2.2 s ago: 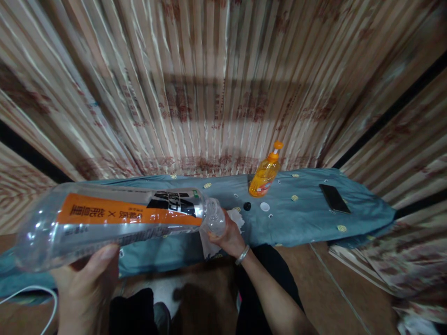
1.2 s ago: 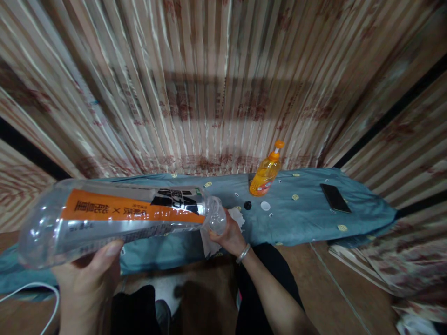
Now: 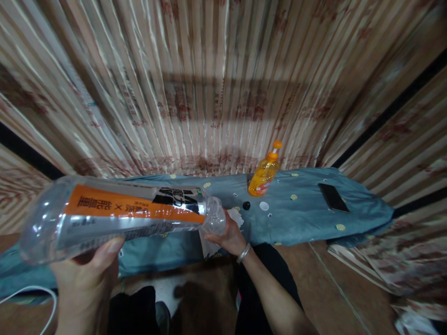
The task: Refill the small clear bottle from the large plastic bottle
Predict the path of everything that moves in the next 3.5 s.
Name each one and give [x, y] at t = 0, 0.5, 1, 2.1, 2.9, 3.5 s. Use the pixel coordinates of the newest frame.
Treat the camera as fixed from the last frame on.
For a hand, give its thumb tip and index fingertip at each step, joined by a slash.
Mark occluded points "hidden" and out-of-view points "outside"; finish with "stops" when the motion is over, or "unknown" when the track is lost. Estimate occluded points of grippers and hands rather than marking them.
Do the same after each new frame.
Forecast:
large clear bottle with orange label: [117, 215] [122, 209] [122, 208] [120, 205] [120, 203] hidden
left hand: [126, 232]/[91, 215] [132, 225]/[85, 198] [134, 222]/[90, 196] [135, 222]/[89, 198] [136, 221]/[94, 198] unknown

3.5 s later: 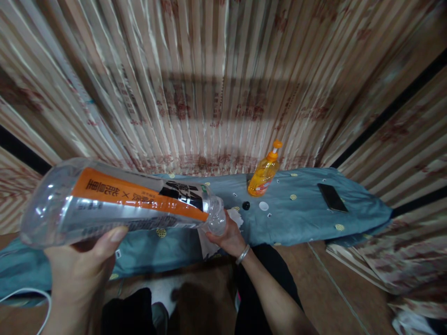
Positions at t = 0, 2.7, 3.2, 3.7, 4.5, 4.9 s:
large clear bottle with orange label: hidden [116, 197] [120, 195] stops

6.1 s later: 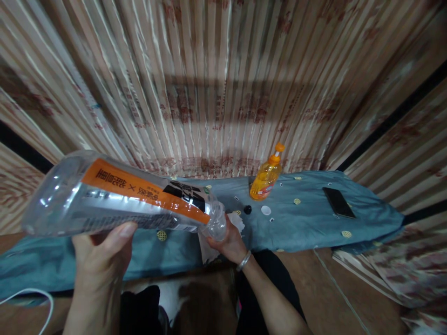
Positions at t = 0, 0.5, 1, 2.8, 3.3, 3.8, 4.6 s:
large clear bottle with orange label: [119, 197] [120, 196] [120, 195] [129, 195] [126, 194] [127, 192] [127, 189]
left hand: [144, 216]/[93, 179] [145, 215]/[101, 177] [146, 215]/[101, 177] [145, 215]/[117, 187] [143, 214]/[118, 186] unknown

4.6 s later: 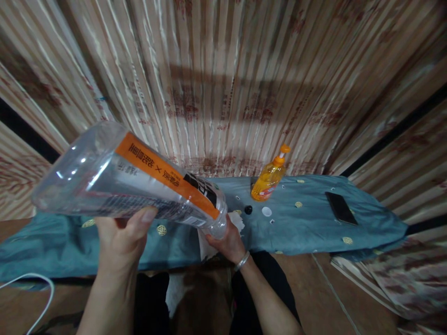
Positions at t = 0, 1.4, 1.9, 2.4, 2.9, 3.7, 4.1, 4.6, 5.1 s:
large clear bottle with orange label: [131, 181] [129, 180] [127, 180] [127, 180] [128, 179] [131, 179] [136, 181] [147, 178] [143, 177]
left hand: [150, 206]/[125, 173] [147, 203]/[108, 159] [169, 206]/[138, 174] [168, 205]/[143, 181] [171, 205]/[145, 180] [178, 206]/[149, 177] [182, 205]/[164, 192] [181, 202]/[169, 189] [180, 202]/[166, 193]

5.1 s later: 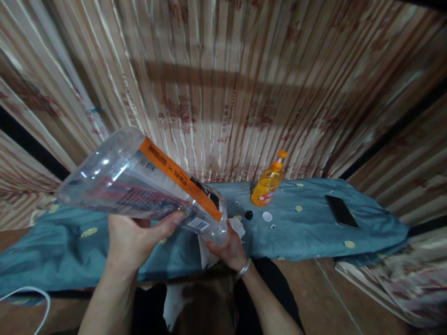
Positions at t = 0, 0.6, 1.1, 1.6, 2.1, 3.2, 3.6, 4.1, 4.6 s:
left hand: [181, 210]/[167, 201] [184, 209]/[170, 200] [186, 207]/[176, 200] [187, 208]/[175, 199] [187, 207]/[175, 199] stops

